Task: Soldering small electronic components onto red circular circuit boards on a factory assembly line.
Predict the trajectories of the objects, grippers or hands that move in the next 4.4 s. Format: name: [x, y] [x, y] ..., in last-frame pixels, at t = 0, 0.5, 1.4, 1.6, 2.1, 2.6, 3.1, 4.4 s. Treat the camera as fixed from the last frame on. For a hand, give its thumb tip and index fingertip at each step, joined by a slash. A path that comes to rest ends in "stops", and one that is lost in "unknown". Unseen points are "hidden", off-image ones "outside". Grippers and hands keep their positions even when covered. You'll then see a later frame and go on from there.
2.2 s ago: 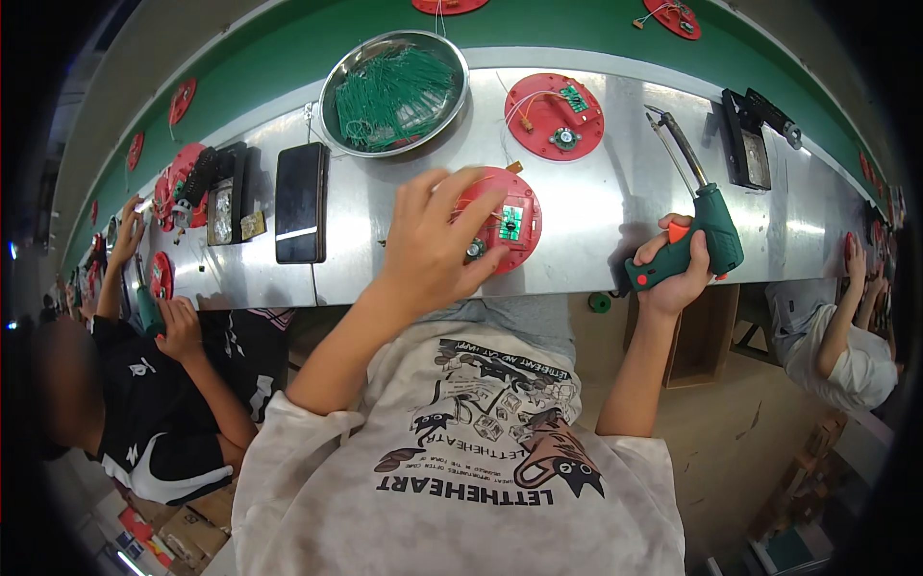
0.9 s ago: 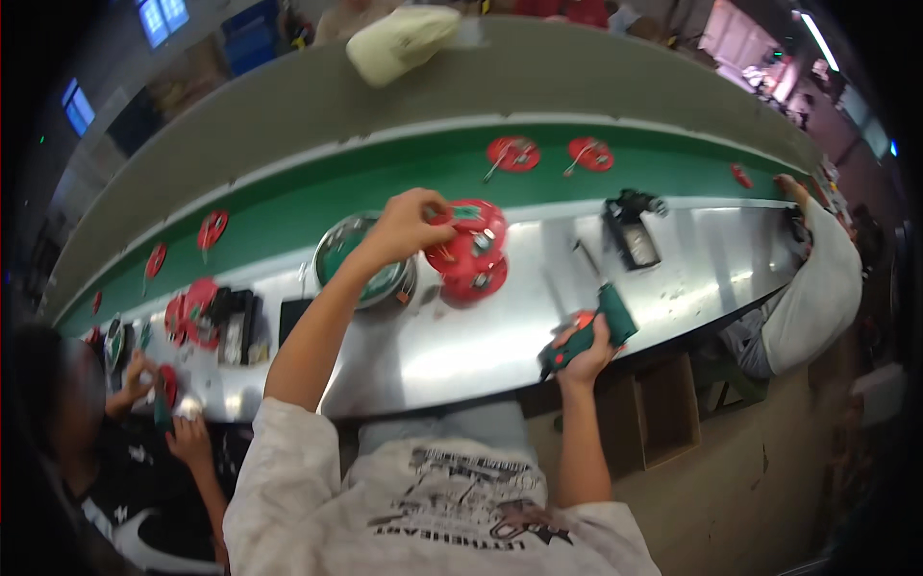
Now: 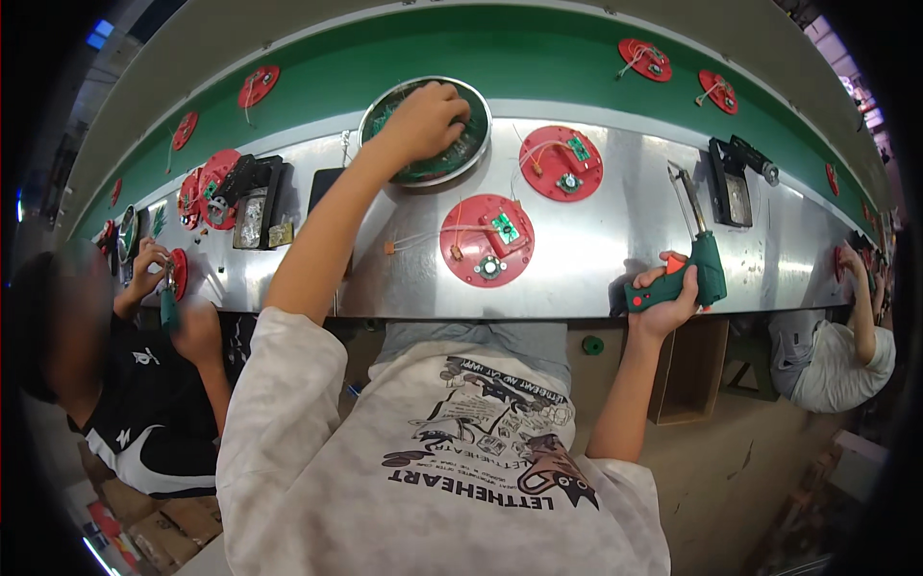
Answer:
green soldering gun: [697, 274] [669, 292] [624, 307] [622, 305] [641, 305] [631, 308] [623, 306] [679, 269]
left hand: [458, 125]/[461, 117] [468, 203]/[469, 190] [485, 245]/[483, 240] stops
right hand: [696, 269]/[670, 255] [654, 300]/[646, 266] [594, 329]/[597, 302] [593, 328]/[595, 299] [614, 330]/[607, 301] [608, 329]/[607, 293] [600, 330]/[599, 291] [676, 275]/[647, 262]

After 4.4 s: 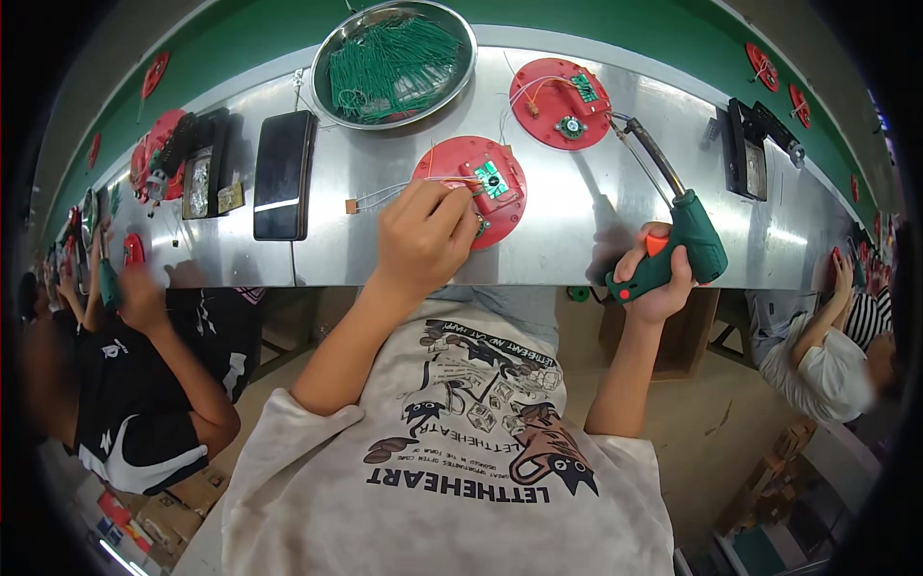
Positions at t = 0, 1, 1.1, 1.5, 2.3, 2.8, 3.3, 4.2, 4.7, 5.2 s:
green soldering gun: [689, 242] [690, 233] [689, 234] [694, 247] [697, 260] [699, 262] [691, 254] [703, 247] [683, 268] [621, 305]
red round circuit board: [473, 189] [473, 189] [473, 189] [473, 189] [485, 197] [671, 6] stops
red round circuit board: [154, 73] [154, 73] [154, 73] [154, 73] [154, 73] outside outside [461, 215] stops
left hand: [465, 204]/[465, 197] [448, 183]/[449, 175] [446, 182]/[448, 174] [457, 194]/[460, 186] [488, 211]/[462, 169] outside outside [421, 215]/[411, 172] [450, 228]/[449, 221] [454, 226]/[452, 222]
right hand: [685, 249]/[653, 228] [675, 242]/[659, 223] [674, 241]/[657, 222] [686, 249]/[668, 227] [696, 262]/[667, 233] [698, 263]/[671, 236] [690, 257]/[669, 230] [703, 245]/[672, 218] [665, 280]/[646, 238] [580, 328]/[587, 286]

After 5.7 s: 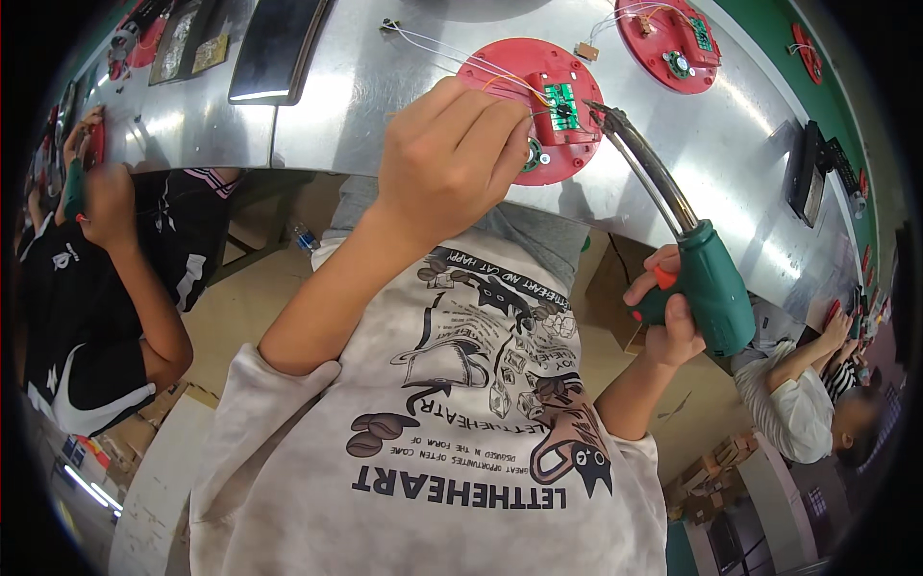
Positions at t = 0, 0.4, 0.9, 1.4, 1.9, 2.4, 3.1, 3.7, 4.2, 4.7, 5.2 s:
green soldering gun: [711, 285] [695, 287] [689, 287] [686, 279] [718, 286] [736, 273] [754, 224] [755, 245] [750, 256] stops
red round circuit board: [534, 109] [534, 109] [534, 109] [534, 109] [534, 109] [534, 109] [534, 109] [577, 135] hidden hidden hidden
left hand: [519, 124]/[517, 117] [517, 122]/[519, 115] [511, 126]/[529, 118] [519, 122]/[534, 112] [513, 131]/[530, 119] [515, 126]/[524, 116] [506, 127]/[515, 115] [550, 145]/[550, 81] outside unknown
right hand: [669, 300]/[663, 249] [655, 303]/[655, 250] [643, 300]/[658, 246] [649, 290]/[649, 244] [683, 305]/[672, 253] [709, 279]/[700, 228] [742, 227]/[724, 188] [750, 243]/[731, 203] [751, 255]/[735, 213] stops

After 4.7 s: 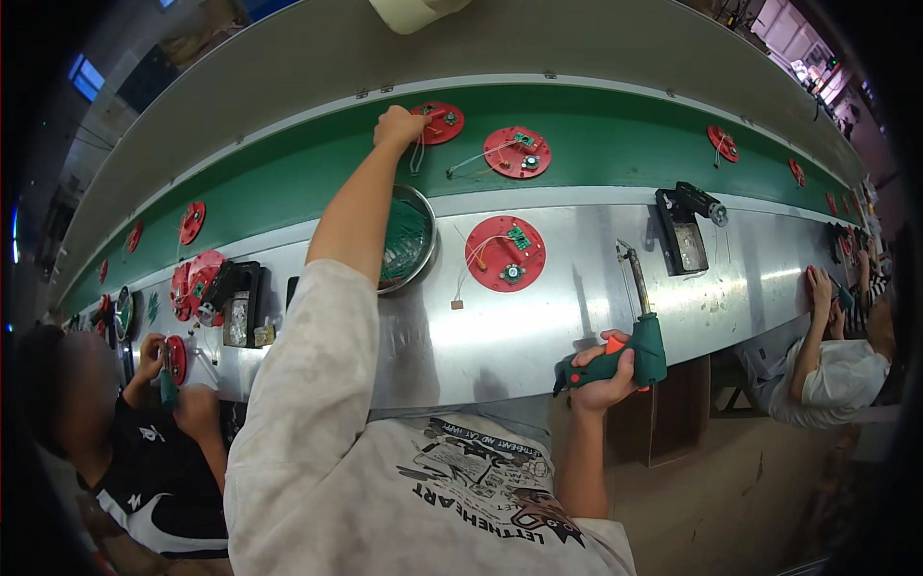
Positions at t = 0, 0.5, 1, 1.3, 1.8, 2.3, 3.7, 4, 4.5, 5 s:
green soldering gun: [639, 350] [642, 348] [642, 346] [642, 346] [641, 344] [583, 388] [596, 369] [588, 374] [586, 380] [580, 387]
red round circuit board: [436, 122] [462, 308] [444, 343] stops
left hand: [432, 118]/[407, 122] [458, 291]/[463, 250] [402, 250]/[404, 228] [408, 240]/[408, 233] [409, 250]/[409, 243] [441, 368]/[437, 363] [441, 352]/[436, 347] [440, 351]/[438, 345] [440, 354]/[439, 346] [439, 360]/[443, 343]
right hand: [634, 350]/[619, 331] [639, 347]/[616, 330] [639, 345]/[614, 329] [639, 346]/[615, 329] [635, 346]/[610, 327] [559, 409]/[557, 388] [579, 391]/[565, 364] [568, 395]/[560, 359] [561, 405]/[557, 369] [556, 411]/[553, 373]

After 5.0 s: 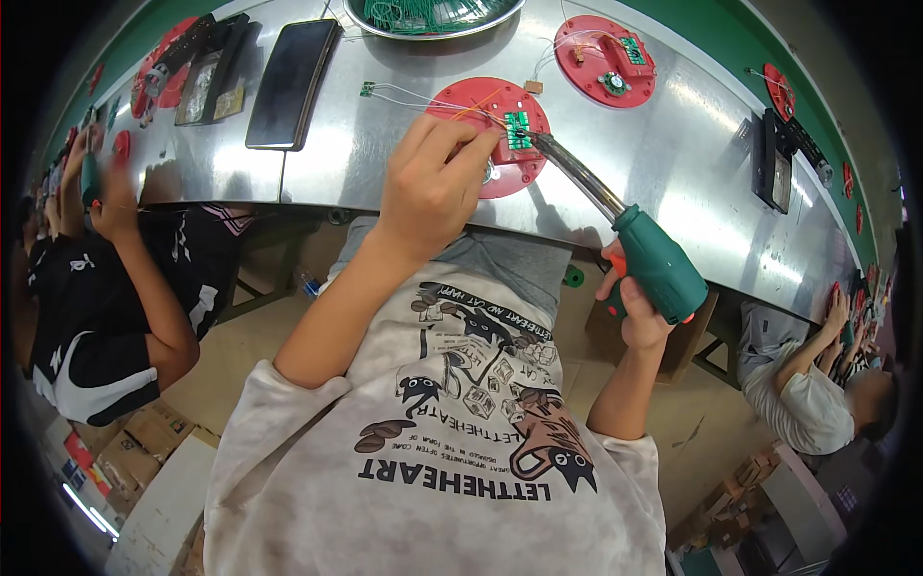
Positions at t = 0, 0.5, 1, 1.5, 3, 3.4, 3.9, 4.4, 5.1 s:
green soldering gun: [658, 262] [656, 246] [694, 258] [729, 217] [734, 239] [735, 242] [735, 246] [738, 249] [735, 240]
red round circuit board: hidden hidden hidden hidden outside [608, 5] [599, 30] stops
red round circuit board: [604, 62] [604, 62] [604, 62] [604, 62] [604, 62] [604, 62] outside [541, 103] [535, 116]
left hand: [479, 157]/[495, 132] [482, 156]/[493, 136] [483, 157]/[499, 136] [483, 153]/[494, 129] outside outside outside [547, 69]/[570, 47] outside
right hand: [620, 282]/[625, 230] [623, 271]/[618, 232] [664, 276]/[652, 239] [715, 221]/[697, 189] [734, 242]/[710, 212] [735, 240]/[711, 211] [733, 245]/[711, 214] [738, 246]/[715, 214] [739, 239]/[718, 206]

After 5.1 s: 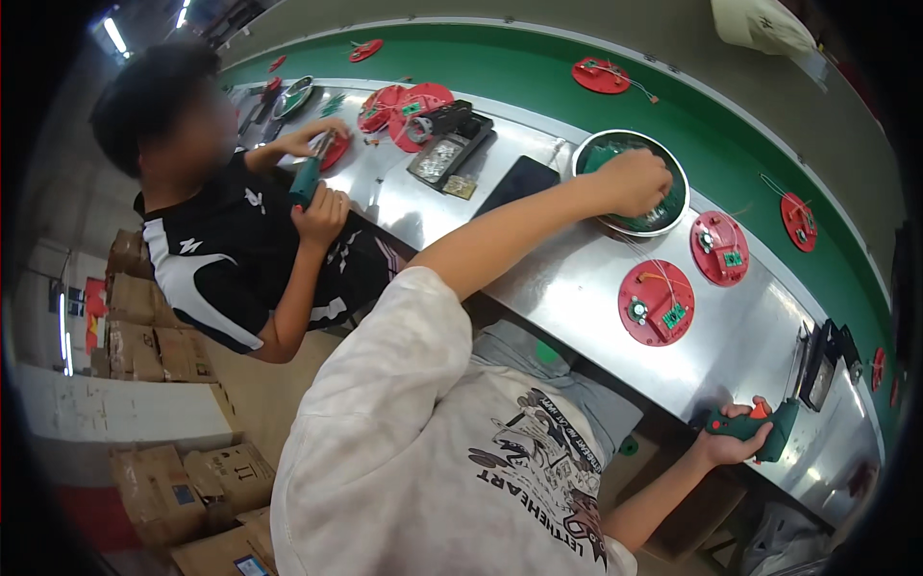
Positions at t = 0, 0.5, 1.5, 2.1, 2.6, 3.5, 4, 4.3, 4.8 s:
green soldering gun: [767, 426] [732, 434] [704, 417] [711, 424] [698, 425] [718, 432] [734, 422] [755, 403] [773, 395]
left hand: [657, 197]/[655, 196] [646, 290]/[650, 284] [652, 303]/[652, 298] [651, 304]/[653, 297] [645, 306]/[649, 301] [644, 307]/[648, 303] [643, 304]/[646, 300] [639, 310]/[642, 309] [649, 295]/[670, 275]
right hand: [770, 425]/[762, 398] [712, 435]/[720, 404] [676, 423]/[686, 399] [687, 426]/[697, 401] [674, 428]/[685, 404] [698, 432]/[708, 406] [716, 423]/[729, 394] [743, 404]/[749, 381] [771, 395]/[758, 379]

